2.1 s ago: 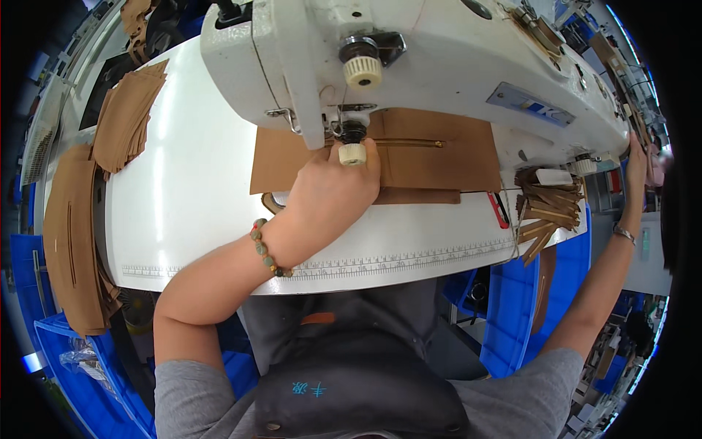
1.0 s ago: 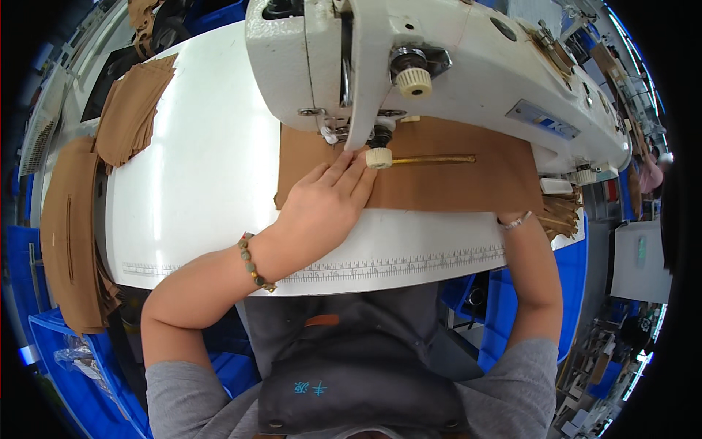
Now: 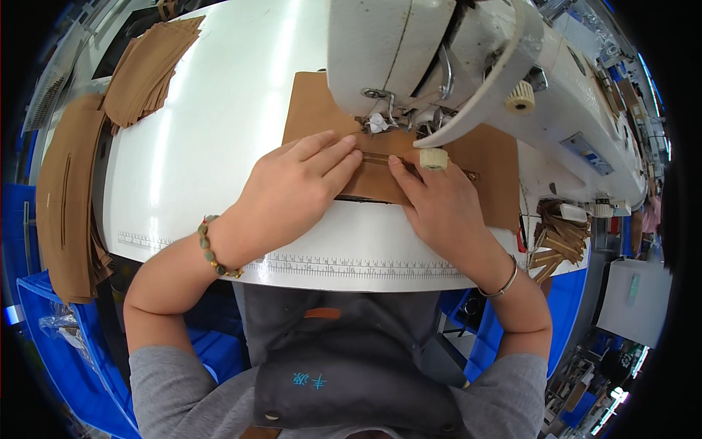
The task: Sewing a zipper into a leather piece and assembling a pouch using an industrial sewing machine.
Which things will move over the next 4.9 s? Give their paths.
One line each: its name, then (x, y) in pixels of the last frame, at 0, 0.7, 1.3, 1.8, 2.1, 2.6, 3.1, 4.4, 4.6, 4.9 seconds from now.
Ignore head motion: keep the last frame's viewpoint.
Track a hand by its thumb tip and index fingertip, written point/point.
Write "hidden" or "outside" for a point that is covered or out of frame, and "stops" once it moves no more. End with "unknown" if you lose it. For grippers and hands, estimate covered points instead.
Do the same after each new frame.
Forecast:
brown leather panel with brass zipper: (400, 154) (401, 145) (406, 144) (408, 146) (409, 145) (409, 143) (413, 143) stops
left hand: (327, 186)/(361, 155) (340, 165)/(359, 138) (354, 169)/(368, 135) (354, 166)/(366, 137) (357, 166)/(367, 139) (355, 168)/(364, 143) (358, 159)/(356, 142) (357, 175)/(361, 139) stops
right hand: (406, 198)/(396, 168) (395, 201)/(401, 144) (652, 185)/(654, 180) (652, 187)/(651, 186) (652, 192)/(650, 191) (633, 200)/(633, 197) (475, 176)/(477, 163) (379, 175)/(392, 153) stops

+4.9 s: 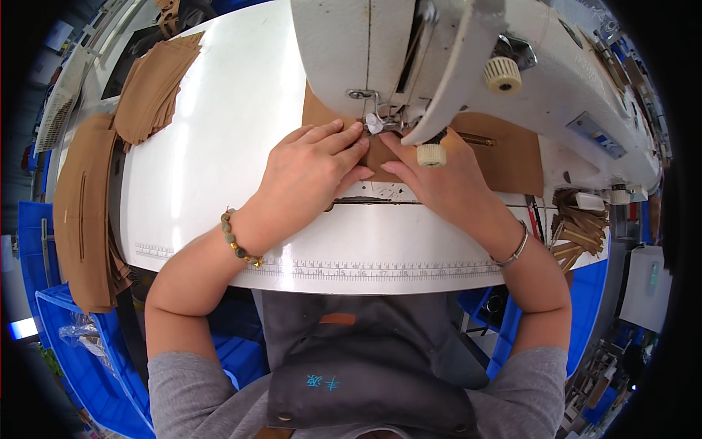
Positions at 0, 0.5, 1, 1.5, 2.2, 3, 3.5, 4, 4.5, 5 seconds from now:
brown leather panel with brass zipper: (421, 140) (422, 140) (420, 143) (418, 145) (420, 145) (427, 145) (408, 228) stops
left hand: (364, 174)/(363, 140) (365, 172)/(365, 140) (366, 173)/(361, 143) (366, 171)/(361, 143) (362, 169)/(360, 140) (467, 187)/(462, 134) (373, 259)/(385, 232) (351, 194)/(354, 150) (358, 205)/(366, 158) (364, 204)/(368, 158)
right hand: (390, 171)/(398, 156) (388, 173)/(401, 150) (614, 179)/(626, 166) (645, 196)/(640, 190) (660, 176)/(657, 174) (600, 228)/(595, 227) (544, 216)/(548, 209) (375, 208)/(391, 170) (382, 204)/(388, 158) (386, 204)/(386, 156)

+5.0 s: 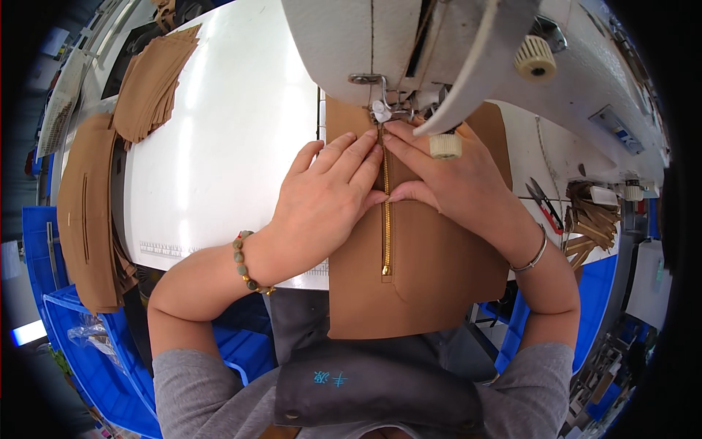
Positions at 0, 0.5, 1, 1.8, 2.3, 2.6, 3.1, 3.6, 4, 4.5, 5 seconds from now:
brown leather panel with brass zipper: (415, 222) (415, 219) (415, 215) (418, 215) (421, 213) (421, 211) (446, 202) (448, 201) (443, 202) (437, 208) (426, 224)
red and black thread snips: (545, 205) (545, 205) (545, 205) (545, 205) (545, 205) (545, 205) (547, 227) (537, 234) stops
left hand: (372, 196)/(375, 147) (374, 193)/(377, 143) (372, 189)/(373, 142) (352, 169)/(363, 138) (351, 273)/(369, 257) (351, 280)/(371, 264) (375, 280)/(378, 265) (379, 285)/(381, 269) (370, 288)/(382, 260) (364, 289)/(378, 263) (358, 304)/(373, 278)
right hand: (395, 195)/(395, 145) (395, 193)/(394, 142) (397, 186)/(408, 138) (397, 304)/(383, 276) (424, 310)/(402, 281) (409, 320)/(393, 283) (516, 228)/(497, 211) (475, 244)/(460, 226) (451, 199)/(439, 179) (449, 265)/(450, 238) (480, 280)/(497, 244)

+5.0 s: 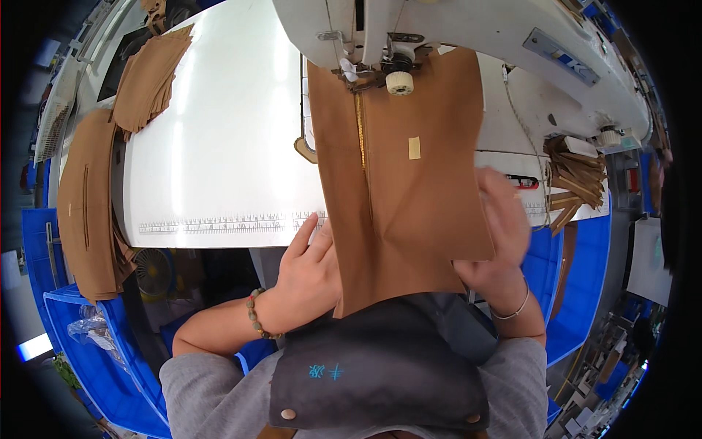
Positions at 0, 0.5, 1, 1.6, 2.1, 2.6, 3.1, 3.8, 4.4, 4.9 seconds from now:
brown leather panel with brass zipper: (404, 176) (394, 177) (395, 172) (393, 171) (394, 168) (390, 148) (387, 125) (386, 123) (386, 115) (385, 114)
left hand: (349, 265)/(360, 237) (342, 273)/(346, 239) (353, 218)/(350, 161) (356, 226)/(351, 157) (361, 227)/(356, 159) (357, 193)/(354, 128) (358, 161)/(352, 99) (350, 171)/(351, 111) (352, 160)/(350, 106) (350, 183)/(353, 131)
right hand: (462, 222)/(471, 182) (385, 248)/(367, 219) (387, 250)/(374, 219) (380, 238)/(375, 167) (384, 238)/(377, 167) (378, 203)/(372, 134) (371, 173)/(374, 113) (375, 189)/(370, 125) (372, 172)/(377, 122) (376, 175)/(367, 130)

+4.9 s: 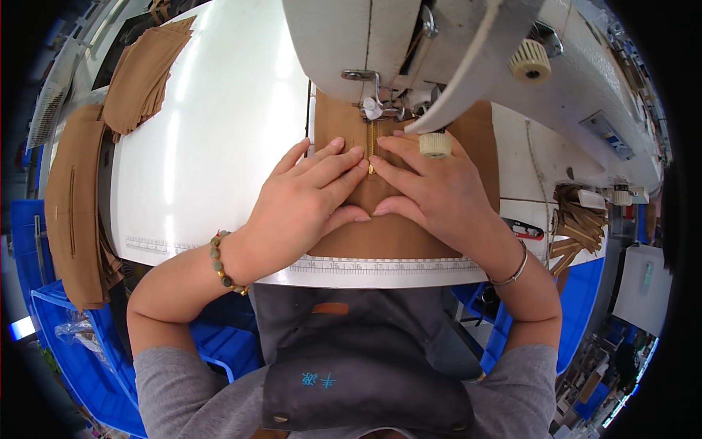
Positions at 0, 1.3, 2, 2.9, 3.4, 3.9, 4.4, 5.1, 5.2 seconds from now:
brown leather panel with brass zipper: (399, 147) (402, 125) stops
left hand: (353, 219)/(362, 163) (364, 198)/(365, 143) (366, 184)/(366, 131) (367, 179)/(364, 131) (369, 180)/(363, 130) stops
right hand: (382, 212)/(377, 163) (396, 181)/(390, 128) (384, 179)/(382, 132) (385, 176)/(382, 127) (387, 174)/(383, 128) unknown

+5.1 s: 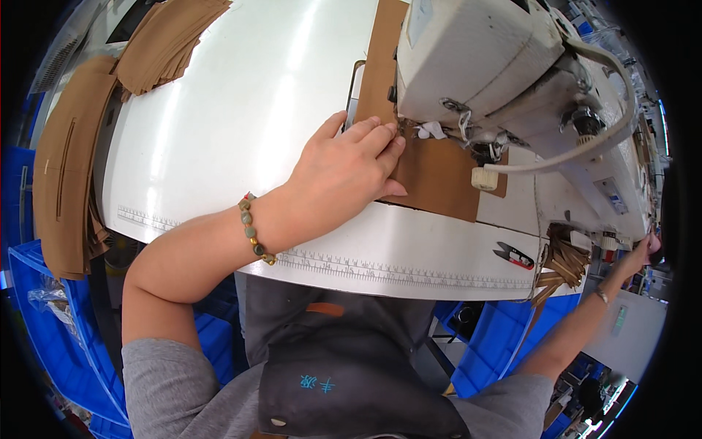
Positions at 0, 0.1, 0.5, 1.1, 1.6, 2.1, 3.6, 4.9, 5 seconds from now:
brown leather panel with brass zipper: (432, 142) (432, 140) (432, 141) (429, 141) (443, 189) (434, 200) (437, 200) (447, 192) (447, 191)
left hand: (392, 191)/(398, 142) (393, 190)/(397, 141) (393, 188)/(397, 140) (386, 260)/(395, 244) (385, 282)/(379, 231) (369, 302)/(350, 268) (379, 212)/(389, 141) (373, 186)/(389, 139) (370, 180)/(391, 140)
right hand: (643, 236)/(639, 229) (632, 242)/(629, 232) (532, 271)/(543, 260) (500, 184)/(496, 168) (395, 268)/(424, 262) (399, 212)/(412, 170) (402, 193)/(418, 170) (366, 249)/(404, 189) (325, 241)/(439, 135)

